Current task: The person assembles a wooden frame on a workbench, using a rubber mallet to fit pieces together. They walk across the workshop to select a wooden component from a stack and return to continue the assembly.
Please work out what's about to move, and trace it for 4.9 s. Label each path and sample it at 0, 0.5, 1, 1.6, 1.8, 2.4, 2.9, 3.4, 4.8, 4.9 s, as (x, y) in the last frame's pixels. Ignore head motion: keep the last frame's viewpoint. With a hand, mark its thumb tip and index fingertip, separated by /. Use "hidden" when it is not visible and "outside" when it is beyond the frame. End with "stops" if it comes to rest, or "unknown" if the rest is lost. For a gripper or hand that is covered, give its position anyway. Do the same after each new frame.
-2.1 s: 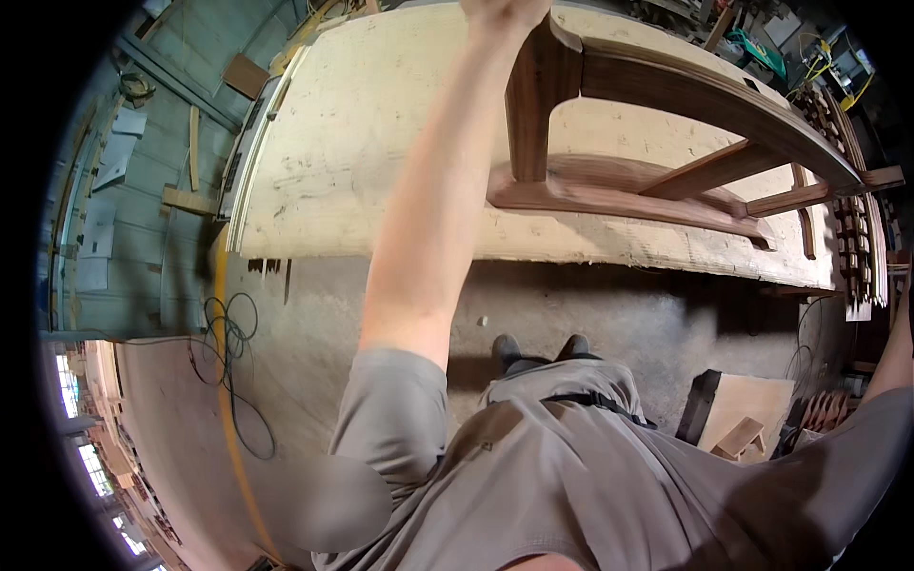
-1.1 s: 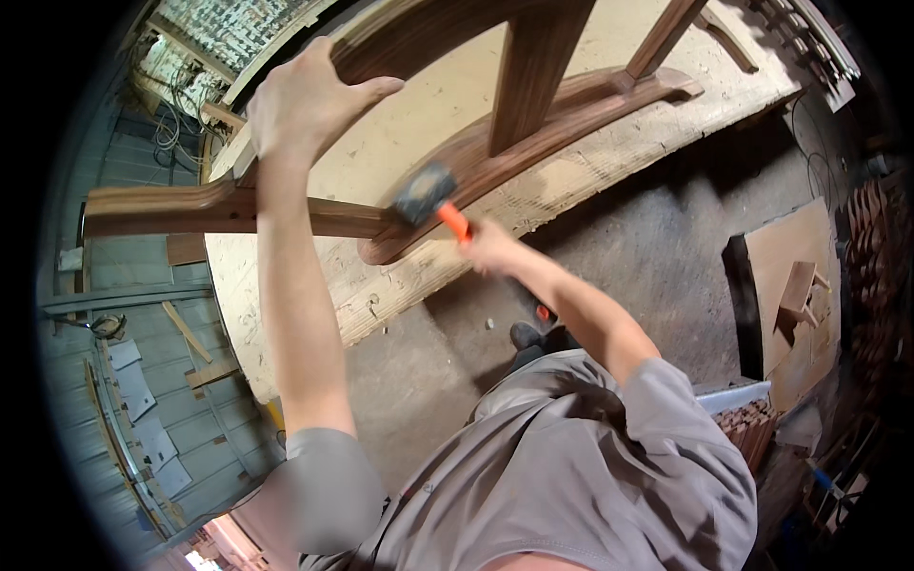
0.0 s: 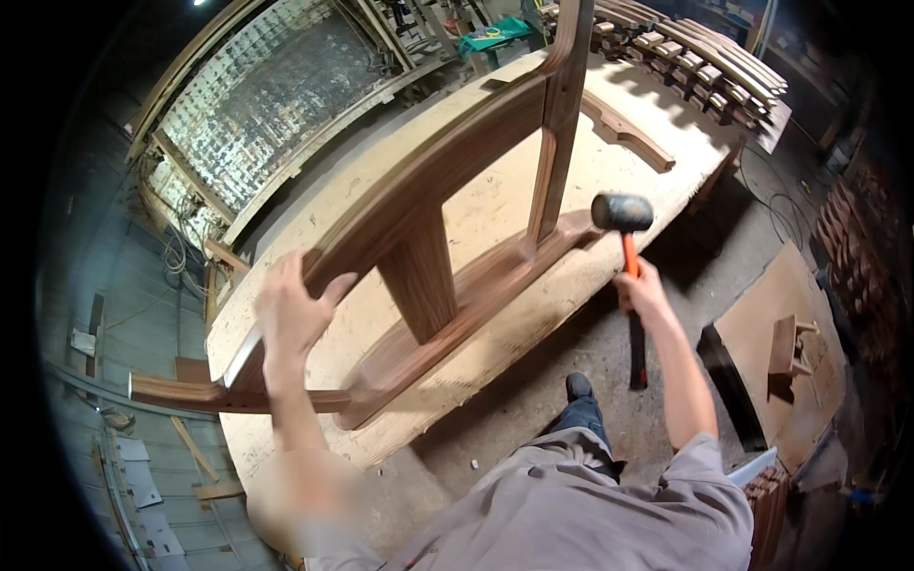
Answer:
dark wooden chair-back frame: (421, 278) (434, 248) (406, 310) (433, 285) (426, 290) (433, 285) (436, 282) (430, 287) (421, 273) (420, 272)
rubber mallet with orange and black handle: (630, 264) (630, 128) (634, 183) (266, 498) (258, 474) (271, 458) (272, 464) (279, 454) (631, 143) (630, 149)
left hand: (351, 274)/(309, 253) (409, 201)/(359, 211) (512, 233)/(470, 226) (255, 452)/(265, 462) (257, 427)/(258, 439) (277, 428)/(271, 439) (286, 421)/(282, 432) (295, 418)/(291, 428) (381, 236)/(335, 194) (378, 236)/(333, 193)
right hand: (616, 274)/(622, 267) (612, 157)/(610, 152) (613, 194)/(612, 176) (410, 203)/(405, 157) (400, 213)/(407, 162) (414, 206)/(411, 161) (416, 201)/(411, 161) (415, 205)/(409, 166) (614, 161)/(618, 159) (614, 164)/(618, 162)

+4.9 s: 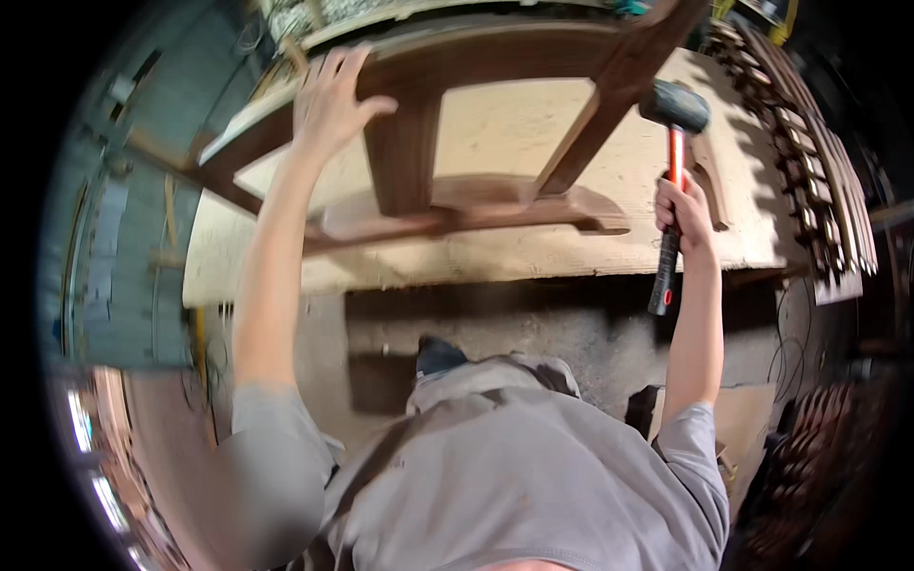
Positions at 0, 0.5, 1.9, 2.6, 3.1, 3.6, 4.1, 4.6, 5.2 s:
dark wooden chair-back frame: (404, 150) (416, 120) (429, 113) (411, 116) (404, 152) (388, 170) (405, 141) (419, 117) (419, 116)
rubber mallet with orange and black handle: (676, 171) (673, 216) (675, 227) (686, 248) (522, 258) (456, 252) (468, 288) (460, 317) (458, 292)
left hand: (388, 99)/(368, 43) (430, 44)/(418, 1) (437, 51)/(429, 15) (371, 61)/(384, 19) (334, 97)/(332, 73) (335, 114)/(323, 88) (355, 56)/(345, 29) (375, 49)/(360, 13) (375, 53)/(356, 15)
right hand: (660, 179)/(666, 181) (660, 228)/(678, 210) (628, 201)/(629, 159) (679, 268)/(678, 281) (516, 274)/(519, 282) (458, 263)/(464, 270) (459, 303)/(465, 304) (451, 334)/(459, 333) (452, 311)/(460, 313)

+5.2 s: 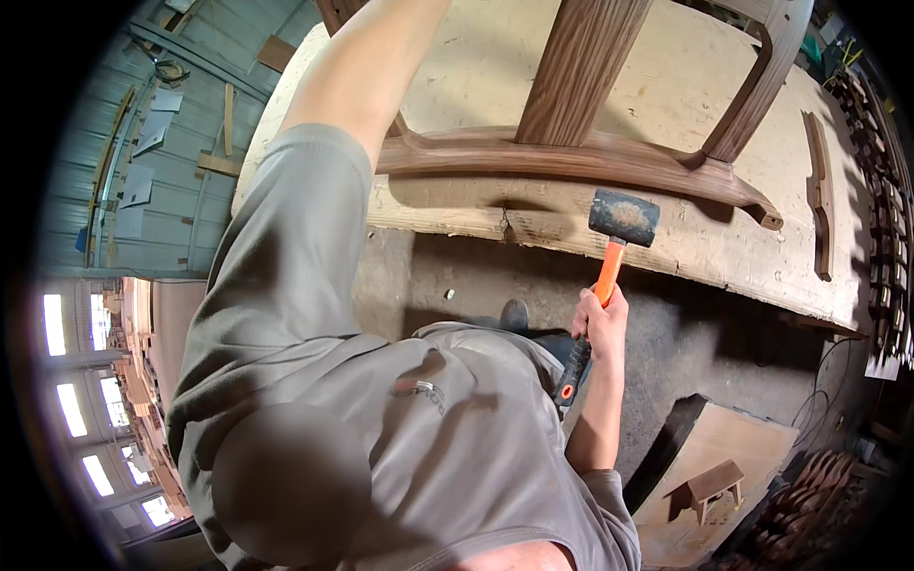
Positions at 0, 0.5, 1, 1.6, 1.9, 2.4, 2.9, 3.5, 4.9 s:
dark wooden chair-back frame: (586, 60) (565, 60) (574, 63) (603, 100) (603, 102) (595, 105) (604, 104) (594, 79) (594, 95)
rubber mallet with orange and black handle: (608, 274) (745, 320) (795, 262) (813, 252) hidden hidden hidden (841, 281) (842, 182)
left hand: outside outside outside (558, 42)/outside (563, 35)/outside (552, 32)/outside (569, 37)/outside outside (602, 14)/outside
right hand: (586, 289)/(593, 293) (727, 323)/(734, 324) (799, 223)/(807, 219) (797, 262)/(800, 267) unknown

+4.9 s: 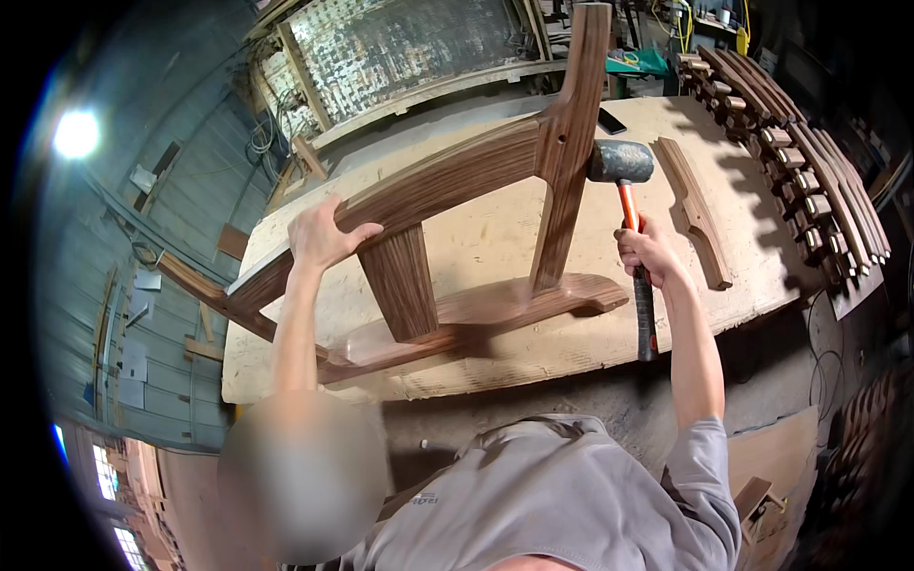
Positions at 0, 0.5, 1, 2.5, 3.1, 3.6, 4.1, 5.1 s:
dark wooden chair-back frame: (401, 281) (409, 259) (408, 256) (424, 242) (413, 242) stops
rubber mallet with orange and black handle: (631, 217) (691, 294) (642, 381) hidden (689, 311) (662, 304) (431, 259) (439, 257)
left hand: (381, 220)/(345, 198) (384, 197)/(356, 159) (387, 199)/(359, 154) (336, 265)/(305, 234) (381, 192)/(357, 147) (383, 195)/(359, 150) (380, 181)/(369, 140) (374, 186)/(361, 143)
right hand: (618, 233)/(624, 230) (685, 299)/(697, 296) (484, 170)/(457, 130) (466, 149)/(448, 104) (677, 338)/(698, 335) (661, 315)/(667, 317) (453, 269)/(465, 271) (466, 262)/(475, 260)

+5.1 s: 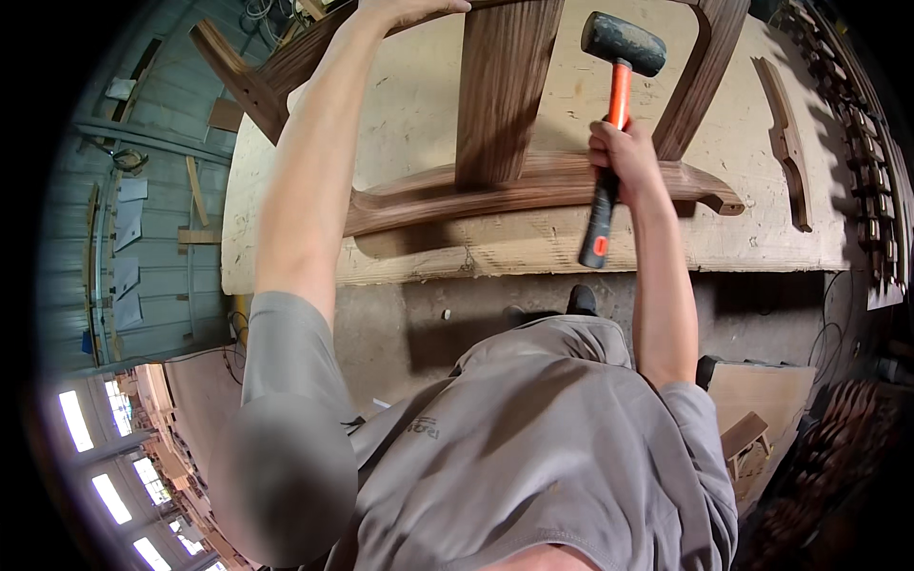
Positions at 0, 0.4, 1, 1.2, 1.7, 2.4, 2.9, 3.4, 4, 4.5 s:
dark wooden chair-back frame: (504, 93) (504, 91) (496, 94) (501, 101) (503, 145) (515, 147) (562, 148) (557, 155) (529, 149) (501, 76)
rubber mallet with orange and black handle: (618, 111) (621, 115) (592, 117) (624, 133) hidden hidden hidden (800, 192) (771, 224) (770, 226)
left hand: (468, 8)/outside (467, 7)/outside (459, 3)/outside (466, 2)/outside (456, 102)/(408, 44) (484, 89)/(424, 37) (656, 73)/(582, 11) (647, 62)/(576, 7) (566, 65)/outside outside
right hand: (593, 124)/(603, 124) (597, 126)/(606, 128) (574, 131)/(582, 129) (607, 155)/(616, 153) (831, 67)/(823, 27) unknown

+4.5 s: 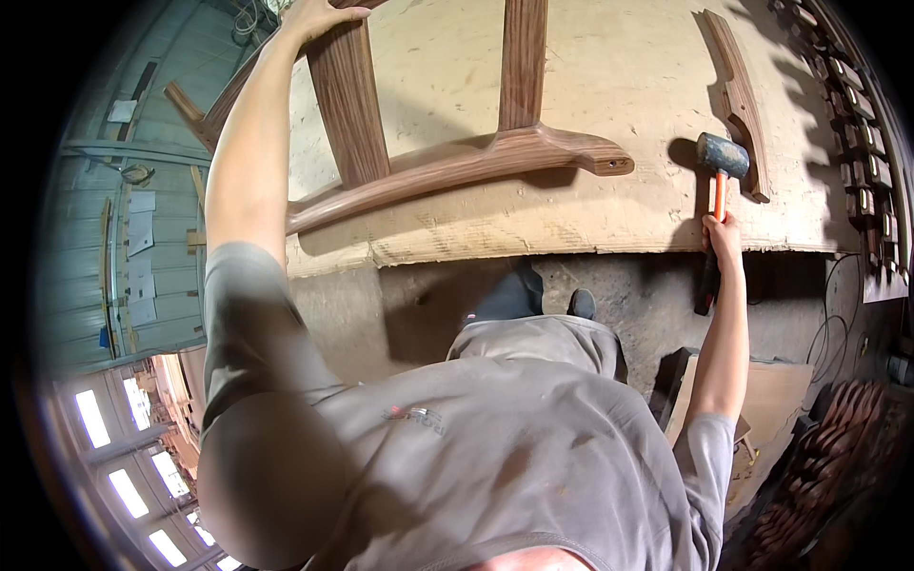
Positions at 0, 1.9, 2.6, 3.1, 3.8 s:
dark wooden chair-back frame: (350, 100) (384, 294) (349, 268) (289, 68) (317, 8)
left hand: (373, 14)/outside (306, 284)/(321, 298) (333, 234)/(347, 230) (245, 75)/(246, 61) (312, 14)/outside
right hand: (707, 217)/(709, 218) (645, 394)/(642, 321) (583, 376)/(627, 312) (556, 73)/(582, 35) (589, 137)/(600, 125)

